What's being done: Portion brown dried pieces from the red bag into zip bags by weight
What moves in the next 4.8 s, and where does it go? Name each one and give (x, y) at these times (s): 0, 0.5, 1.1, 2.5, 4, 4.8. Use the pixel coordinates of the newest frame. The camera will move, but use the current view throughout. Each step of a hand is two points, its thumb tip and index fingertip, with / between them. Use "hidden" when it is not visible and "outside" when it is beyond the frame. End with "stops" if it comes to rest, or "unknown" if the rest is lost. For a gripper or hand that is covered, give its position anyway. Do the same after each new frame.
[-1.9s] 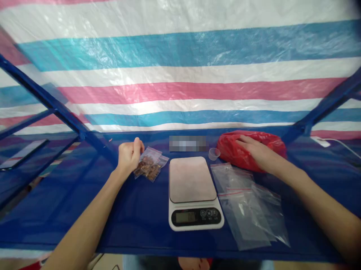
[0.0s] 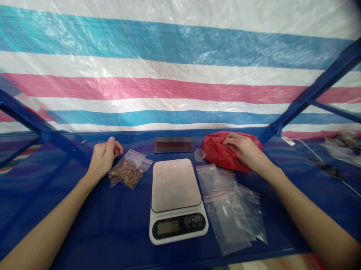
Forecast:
pinch of brown dried pieces: hidden (229, 140) (204, 147) (196, 153) (195, 153) (197, 158)
right hand: (225, 143)/(222, 149) (229, 138)/(229, 141) (205, 145)/(205, 149) (202, 153)/(195, 160) (197, 153)/(193, 156) (222, 140)/(210, 144)

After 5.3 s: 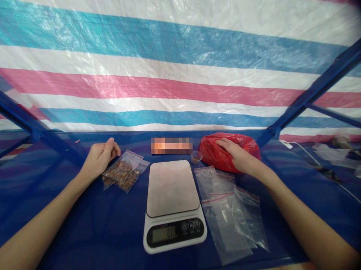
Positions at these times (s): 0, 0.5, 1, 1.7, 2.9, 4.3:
right hand: (224, 153)/(211, 144) (224, 142)/(218, 143) (214, 142)/(208, 142) (200, 152)/(194, 155) (227, 141)/(221, 143) (222, 149)/(212, 142)

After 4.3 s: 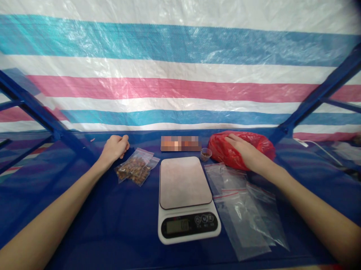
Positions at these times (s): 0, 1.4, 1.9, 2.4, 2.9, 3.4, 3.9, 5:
right hand: (232, 146)/(221, 139) (226, 146)/(215, 143) (228, 144)/(216, 141) (227, 148)/(217, 142) (227, 145)/(216, 143) (225, 150)/(215, 146) (228, 147)/(221, 152) (228, 139)/(223, 139)

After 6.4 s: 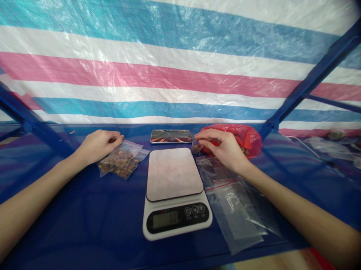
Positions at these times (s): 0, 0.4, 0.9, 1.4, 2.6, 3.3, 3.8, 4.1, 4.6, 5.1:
right hand: (199, 141)/(194, 139) (200, 139)/(196, 137) (200, 139)/(195, 138) (203, 137)/(197, 130) (221, 139)/(210, 135) (221, 135)/(216, 139) (217, 126)/(213, 130) (197, 140)/(194, 143) (197, 141)/(192, 144) (198, 142)/(192, 141)

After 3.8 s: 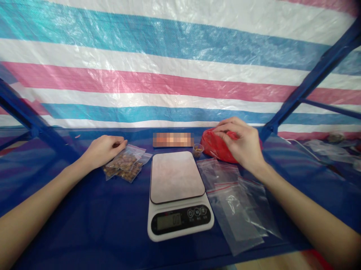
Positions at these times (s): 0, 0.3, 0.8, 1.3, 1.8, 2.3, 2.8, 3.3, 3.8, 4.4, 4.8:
right hand: (217, 131)/(213, 134) (198, 144)/(195, 147) (198, 145)/(194, 147) (199, 146)/(193, 145) (200, 147)/(193, 146) (200, 148)/(193, 144) (200, 146)/(193, 142) (197, 145)/(190, 145) (202, 143)/(194, 141) (190, 150)/(185, 150) (194, 146)/(190, 147)

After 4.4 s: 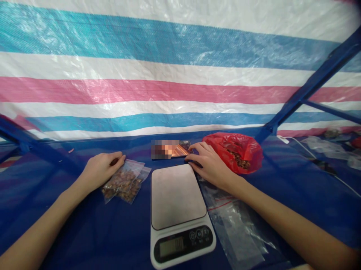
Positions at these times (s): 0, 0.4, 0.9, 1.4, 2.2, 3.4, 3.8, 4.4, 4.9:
brown dried piece: (186, 160) (190, 159) (200, 153) hidden hidden hidden hidden hidden hidden
right hand: (190, 161)/(185, 161) (193, 158)/(190, 159) (203, 153)/(200, 154) (224, 146)/(218, 146) (224, 148)/(211, 144) (218, 149)/(207, 145) (216, 150)/(207, 144) (214, 151)/(206, 143) (216, 149)/(206, 149)

